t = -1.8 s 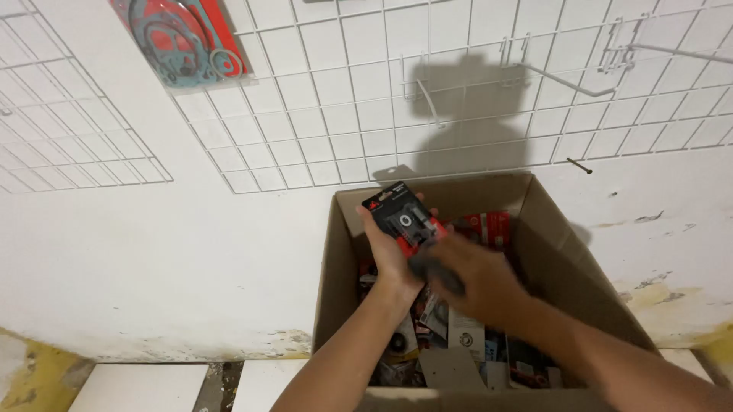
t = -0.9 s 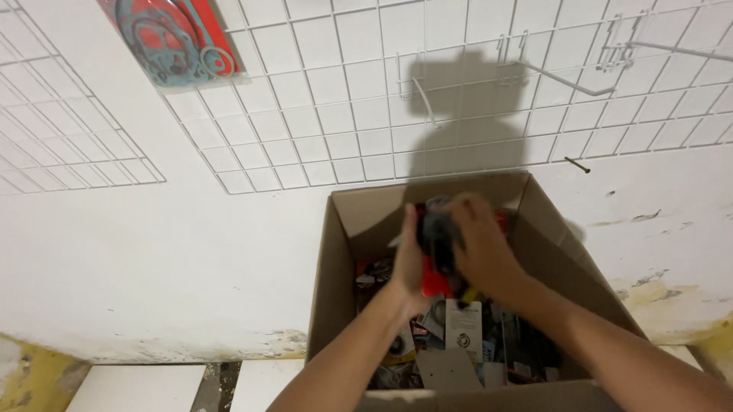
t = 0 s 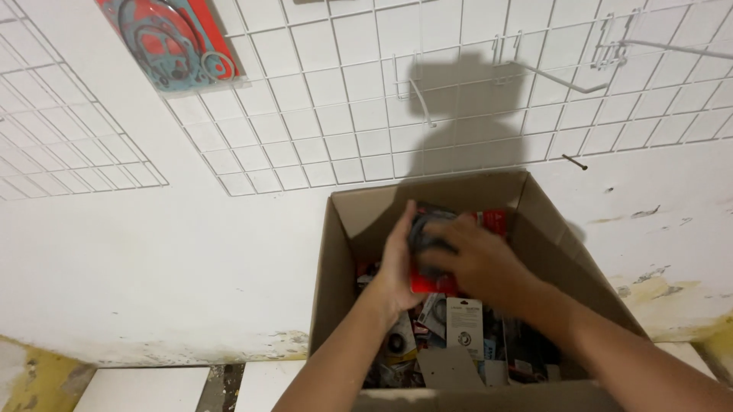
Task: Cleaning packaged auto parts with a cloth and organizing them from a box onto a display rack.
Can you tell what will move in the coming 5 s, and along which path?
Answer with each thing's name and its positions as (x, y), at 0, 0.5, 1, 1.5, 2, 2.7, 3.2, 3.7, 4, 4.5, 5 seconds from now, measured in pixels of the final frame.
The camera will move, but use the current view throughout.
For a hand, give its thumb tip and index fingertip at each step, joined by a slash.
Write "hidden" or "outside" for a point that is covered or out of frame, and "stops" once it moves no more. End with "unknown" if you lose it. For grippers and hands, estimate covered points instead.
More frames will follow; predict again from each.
black and red blister pack of parts: (433, 252) (441, 252) (441, 253) (435, 246) (444, 249) (427, 223) (436, 246) (441, 247) (440, 247) (443, 248) (442, 262)
gray and yellow cleaning cloth: (433, 240) (438, 232) (448, 216) (439, 234) (450, 217) (476, 250) (451, 246) (453, 233) (458, 237) (460, 235) (459, 244)
left hand: (406, 201)/(453, 221) (412, 195)/(462, 220) (409, 196)/(458, 217) (395, 189)/(439, 212) (406, 196)/(451, 211) (401, 183)/(385, 198) (404, 205)/(453, 214) (404, 196)/(463, 218) (421, 204)/(457, 220) (420, 210)/(450, 218) (427, 234)/(455, 232)
right hand: (437, 251)/(426, 259) (447, 235)/(435, 238) (470, 226)/(441, 219) (461, 249)/(434, 237) (463, 233)/(439, 214) (455, 210)/(461, 195) (450, 233)/(431, 205) (453, 230)/(444, 201) (458, 213)/(452, 185) (464, 218)/(450, 188) (458, 234)/(448, 204)

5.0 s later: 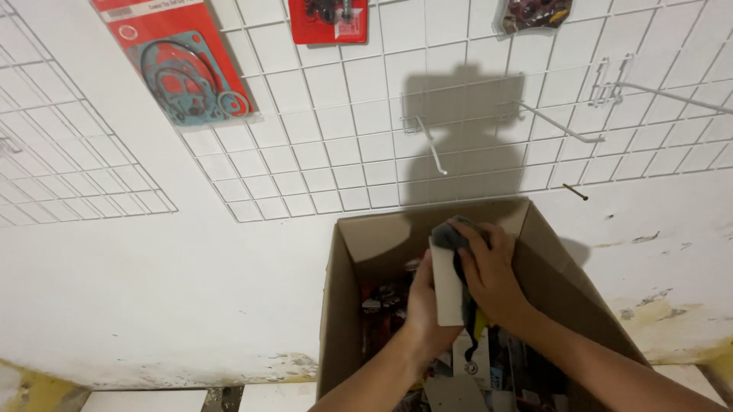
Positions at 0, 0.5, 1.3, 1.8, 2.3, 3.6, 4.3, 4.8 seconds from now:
black and red blister pack of parts: (448, 282) (446, 271) (445, 272) (435, 272) (431, 250) (432, 227) (442, 240) (452, 246)
gray and yellow cleaning cloth: (464, 263) (463, 256) (466, 264) (449, 261) (426, 287) (471, 306) (437, 238) (432, 235)
left hand: (432, 254)/(459, 252) (426, 246)/(460, 245) (417, 239)/(448, 247) (416, 237)/(448, 241) (399, 240)/(433, 247) (419, 213)/(413, 215) (421, 235)/(427, 222) (441, 233)/(436, 219)
right hand: (463, 254)/(452, 224) (465, 246)/(454, 216) (466, 239)/(449, 214) (457, 262)/(431, 236) (435, 298)/(412, 261) (433, 258)/(446, 239) (458, 252)/(432, 231) (446, 246)/(423, 230)

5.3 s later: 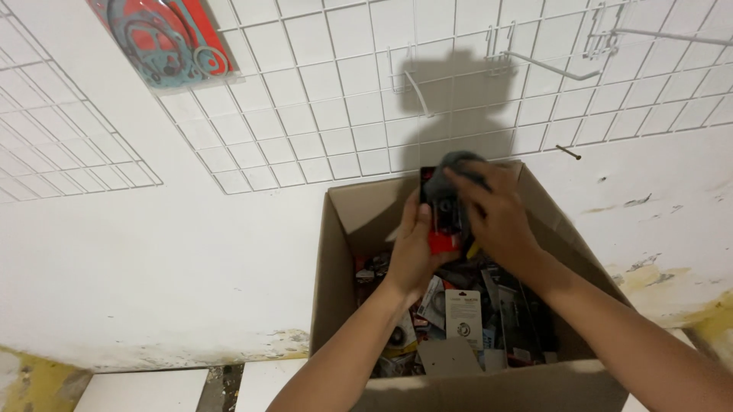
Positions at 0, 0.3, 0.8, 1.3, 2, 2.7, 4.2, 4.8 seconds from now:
black and red blister pack of parts: (443, 212) (399, 188) (412, 193) (426, 201) (419, 202) (418, 207) (434, 227) (427, 216)
gray and yellow cleaning cloth: (460, 187) (447, 233) (452, 226) (448, 213) (440, 226) (463, 207) (458, 205) (447, 222)
left hand: (426, 203)/(426, 185) (374, 189)/(373, 175) (395, 201)/(400, 202) (418, 192)/(417, 180) (385, 185)/(399, 191) (391, 181)/(382, 187) (407, 198)/(398, 194) (403, 187)/(394, 181)
right hand: (462, 194)/(443, 170) (452, 229)/(433, 210) (460, 231)/(438, 222) (464, 213)/(446, 197) (438, 248)/(429, 243) (480, 204)/(451, 192) (467, 208)/(443, 204) (455, 230)/(436, 227)

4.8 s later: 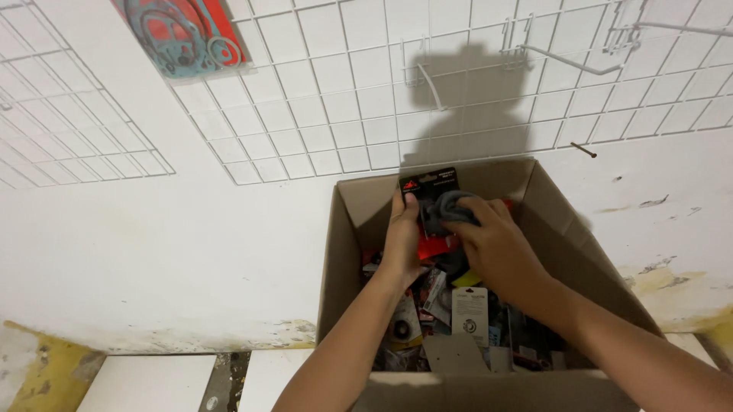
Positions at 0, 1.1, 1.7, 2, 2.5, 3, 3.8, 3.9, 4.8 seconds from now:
black and red blister pack of parts: (433, 213) (446, 223) (429, 207) (407, 198) (414, 193) (445, 223) (441, 227) (415, 200) (434, 214)
gray and yellow cleaning cloth: (454, 220) (464, 188) (469, 227) (434, 229) (434, 235) (463, 196) (448, 203) (437, 226) (452, 201)
left hand: (410, 183)/(401, 177) (400, 171)/(421, 188) (393, 178)/(387, 184) (376, 180)/(366, 190) (386, 180)/(374, 185) (423, 178)/(411, 181) (415, 178)/(432, 188) (395, 176)/(400, 184) (415, 189)/(394, 185)
right hand: (461, 228)/(442, 224) (469, 203)/(456, 193) (474, 209)/(456, 193) (449, 238)/(430, 232) (461, 247)/(432, 240) (472, 207)/(457, 203) (445, 222)/(444, 225) (438, 246)/(438, 247) (460, 215)/(446, 217)

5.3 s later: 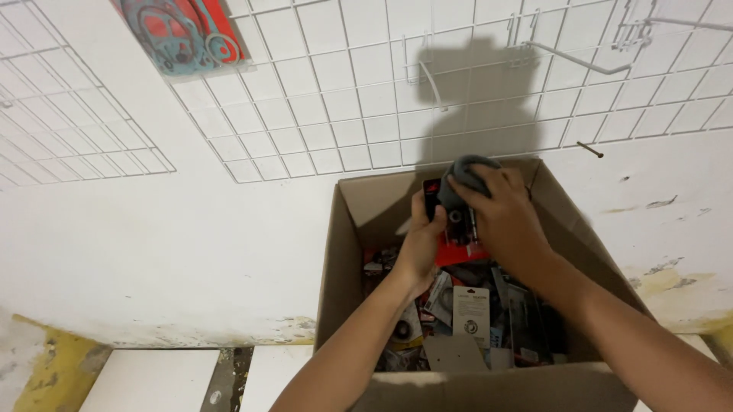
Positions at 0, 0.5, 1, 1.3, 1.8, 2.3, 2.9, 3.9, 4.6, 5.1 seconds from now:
black and red blister pack of parts: (456, 222) (454, 232) (428, 199) (438, 208) (450, 227) (419, 195) (418, 192) (439, 224) (418, 194) (441, 211)
gray and yellow cleaning cloth: (468, 181) (452, 192) (466, 208) (470, 237) (458, 196) (467, 215) (429, 236) (454, 194) (426, 236) (450, 237)
left hand: (440, 206)/(428, 184) (450, 217)/(442, 186) (403, 185)/(398, 165) (415, 190)/(405, 177) (430, 194)/(433, 197) (396, 180)/(392, 174) (368, 182)/(437, 180) (411, 195)/(449, 203) (384, 179)/(426, 181) (431, 200)/(455, 194)
right hand: (476, 194)/(448, 182) (458, 207)/(428, 198) (473, 212)/(457, 195) (481, 212)/(461, 198) (470, 205)/(444, 188) (480, 211)/(467, 205) (425, 274)/(419, 255) (470, 206)/(437, 186) (450, 250)/(412, 236) (463, 219)/(440, 189)

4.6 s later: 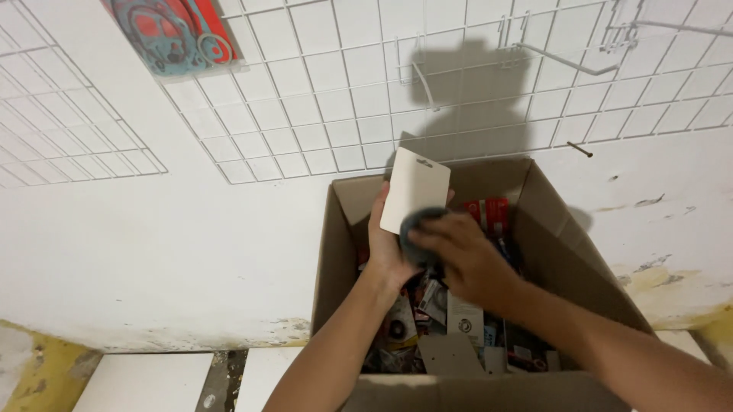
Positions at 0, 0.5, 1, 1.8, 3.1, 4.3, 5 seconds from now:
black and red blister pack of parts: (416, 195) (438, 211) (446, 201) (454, 211) (421, 188) outside outside
gray and yellow cleaning cloth: (424, 236) (447, 236) (480, 227) (465, 182) (457, 257) (450, 312) hidden
left hand: (381, 180)/(424, 181) (428, 199)/(453, 193) (430, 187)/(396, 161) (443, 205)/(438, 178) (401, 193)/(391, 173) (261, 20)/outside outside
right hand: (448, 249)/(409, 236) (460, 219)/(438, 189) (474, 214)/(466, 187) (478, 191)/(452, 181) (468, 260)/(454, 259) (390, 38)/outside outside

